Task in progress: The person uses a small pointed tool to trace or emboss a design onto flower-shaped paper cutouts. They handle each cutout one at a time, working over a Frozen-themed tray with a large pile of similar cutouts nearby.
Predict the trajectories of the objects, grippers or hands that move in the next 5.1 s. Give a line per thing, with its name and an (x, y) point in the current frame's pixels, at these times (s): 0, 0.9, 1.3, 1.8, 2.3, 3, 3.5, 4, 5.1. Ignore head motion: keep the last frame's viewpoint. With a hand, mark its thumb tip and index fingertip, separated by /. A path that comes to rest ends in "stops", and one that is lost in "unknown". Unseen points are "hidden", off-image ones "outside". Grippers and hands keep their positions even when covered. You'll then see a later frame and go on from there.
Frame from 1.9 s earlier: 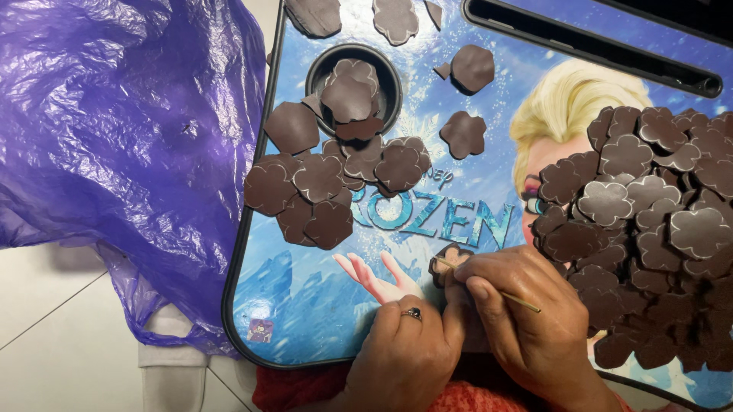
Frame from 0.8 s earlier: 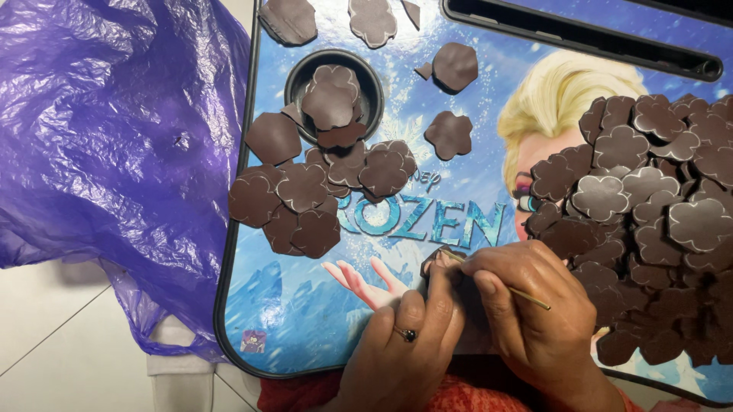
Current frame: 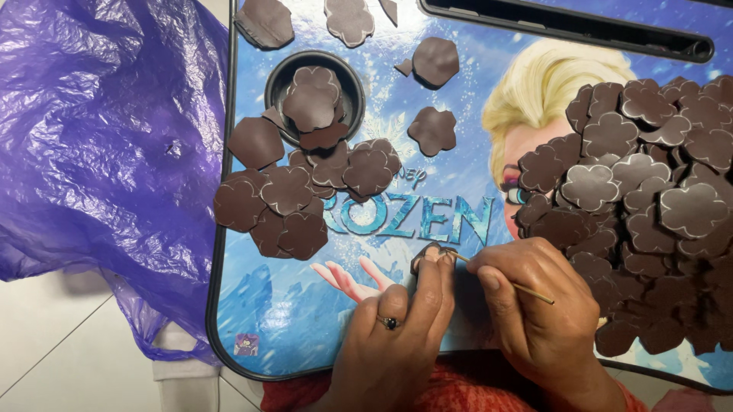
thin pointed tracing tool: (502, 278) (499, 293) (497, 302) (512, 300) (488, 311) (493, 310) (485, 296) (497, 309) (507, 303)
brown flower cutout: (429, 262) (445, 274) stops
left hand: (427, 305)/(437, 258) (427, 274)/(430, 271) (438, 272)/(435, 268) (432, 271)/(430, 271) (443, 268)/(436, 261) (442, 267)/(441, 257) (435, 263)/(439, 259) (439, 264)/(437, 257) (445, 275)/(431, 263)
right hand: (482, 263)/(481, 265) (477, 280)/(480, 283) (478, 287)/(480, 290) (493, 286)/(490, 289) (464, 298)/(464, 293) (475, 296)/(474, 292) (465, 282)/(465, 280) (475, 291)/(474, 286) (487, 286)/(485, 289)

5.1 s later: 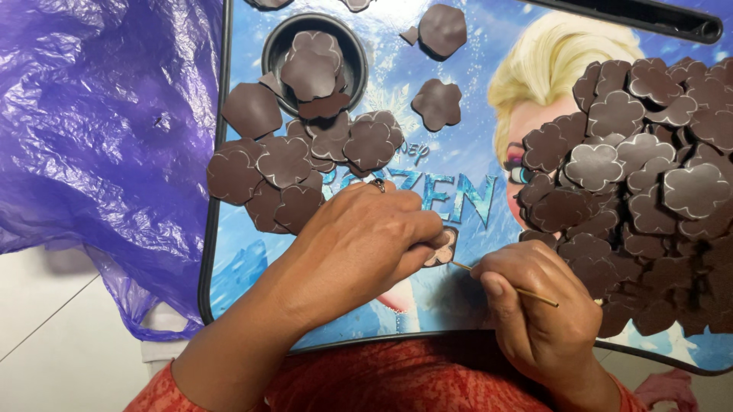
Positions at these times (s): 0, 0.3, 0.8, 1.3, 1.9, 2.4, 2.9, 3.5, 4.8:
thin pointed tracing tool: (505, 284) (504, 274) (476, 273) (459, 290) (442, 307) (421, 309) (423, 310) (434, 307) (488, 294)
tan flower template: (440, 250) (439, 249) (423, 244) (439, 255) (424, 264) (414, 271) (416, 273) (426, 271) (463, 253)
brown flower cutout: (443, 250) (445, 249) (442, 241) (455, 249) (409, 183) (369, 125) (323, 130) stops
brown flower cutout: hidden hidden hidden hidden hidden hidden (327, 177) (354, 202) (410, 204)
left hand: (444, 255)/(430, 243) (441, 256)/(430, 245) (427, 269)/(424, 231) (411, 257)/(419, 241) (433, 261)/(431, 232) (341, 149)/(325, 131) (302, 167)/(299, 147) (336, 188)/(325, 175) (385, 198)/(378, 175)
right hand: (485, 267)/(483, 270) (486, 257)/(484, 262) (471, 268)/(473, 250) (475, 282)/(480, 257) (453, 291)/(457, 254) (425, 275)/(430, 253) (433, 284)/(430, 255) (446, 288)/(438, 249) (466, 269)/(477, 243)

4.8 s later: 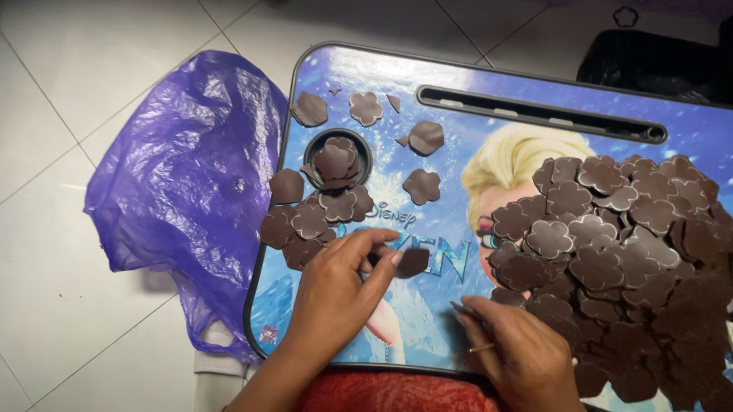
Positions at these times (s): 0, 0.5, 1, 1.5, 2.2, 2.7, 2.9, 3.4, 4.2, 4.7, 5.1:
thin pointed tracing tool: (481, 348) (489, 321) (516, 320) (521, 316) (463, 298) (457, 300) (452, 305) (465, 304) (465, 320) (466, 317) (470, 316)
tan flower template: (460, 308) (466, 293) (483, 285) (474, 281) (427, 288) stops
brown flower cutout: (410, 262) (419, 256) (449, 303) (422, 276) (424, 285) stops
left hand: (390, 256)/(387, 238) (417, 280)/(412, 239) (428, 319)/(425, 312) (427, 319)/(405, 281) (422, 308)/(407, 277) (424, 312)/(408, 276) (422, 314)/(407, 276) (418, 301)/(406, 283) (414, 302)/(402, 281) (415, 310)/(404, 276) (415, 310)/(404, 281)
right hand: (464, 323)/(471, 300) (483, 314)/(473, 285) (502, 301)/(496, 271) (494, 296)/(500, 279) (442, 291)/(442, 270) (437, 287)/(438, 270) (436, 286)/(438, 272) (450, 289)/(449, 269) (444, 308)/(445, 278) stops

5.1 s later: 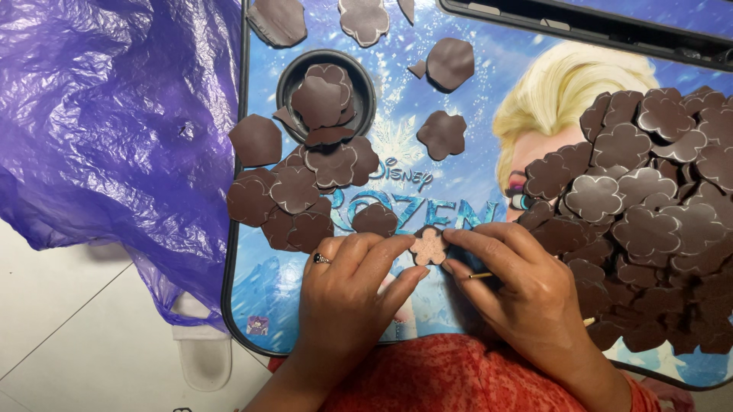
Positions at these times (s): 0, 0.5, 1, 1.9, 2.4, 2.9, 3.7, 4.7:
left hand: (419, 272)/(406, 240) (422, 271)/(405, 240) (423, 268)/(404, 239) (425, 264)/(402, 241) (426, 265)/(403, 242) (421, 264)/(402, 242) (417, 256)/(401, 242) (415, 257)/(403, 239)

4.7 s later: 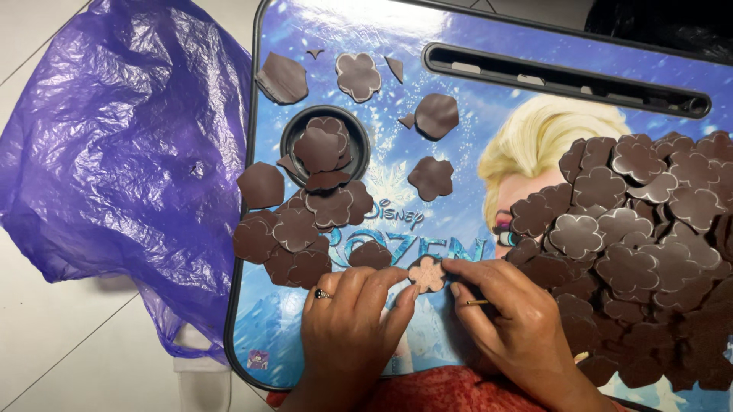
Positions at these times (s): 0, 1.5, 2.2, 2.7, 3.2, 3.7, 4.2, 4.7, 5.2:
thin pointed tracing tool: (476, 302) (475, 298) (475, 304) (470, 292) (467, 292) (474, 283) (478, 277) (485, 279) (493, 283)
tan flower template: (426, 275) (448, 259) (448, 259) (450, 259) (450, 259) (444, 259) (441, 261) stops
brown flower cutout: (426, 274) (446, 258) (447, 258) (449, 258) (449, 258) (442, 258) (437, 260) (433, 260) (431, 260)
left hand: (412, 290)/(399, 274) (434, 310)/(436, 271) (429, 311)/(441, 262) (436, 313)/(434, 278) (434, 313)/(433, 278) (436, 314)/(437, 270) (436, 314)/(431, 275) (434, 308)/(432, 272) (420, 305)/(433, 264)
right hand: (454, 292)/(451, 264) (455, 288)/(456, 284) (457, 293)/(458, 290) (452, 280)/(453, 277) (449, 282)/(450, 278) (458, 271)/(459, 270) (461, 264)/(461, 263) (466, 264)/(468, 264) (474, 268)/(474, 269)

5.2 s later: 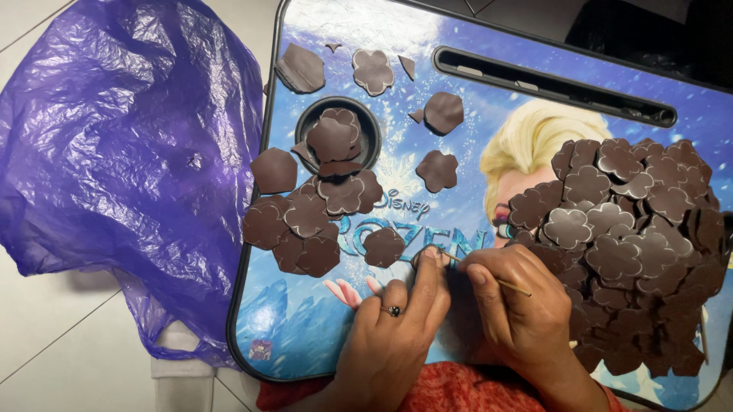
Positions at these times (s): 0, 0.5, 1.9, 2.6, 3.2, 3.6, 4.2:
thin pointed tracing tool: (489, 276) (494, 282) (486, 287) (479, 299) (471, 305) (477, 300) (491, 291)
brown flower cutout: (427, 257) (426, 259) (440, 264) stops
left hand: (417, 301)/(430, 260) (417, 302)/(434, 256) (407, 292)/(434, 256) (409, 295)/(439, 256) (413, 284)/(439, 257) (413, 282)/(440, 257) (412, 290)/(434, 255)
right hand: (471, 262)/(470, 263) (477, 268)/(477, 271) (468, 273)/(469, 279) (459, 286)/(461, 287) (449, 292)/(451, 293) (455, 289)/(456, 290) (471, 277)/(472, 282)

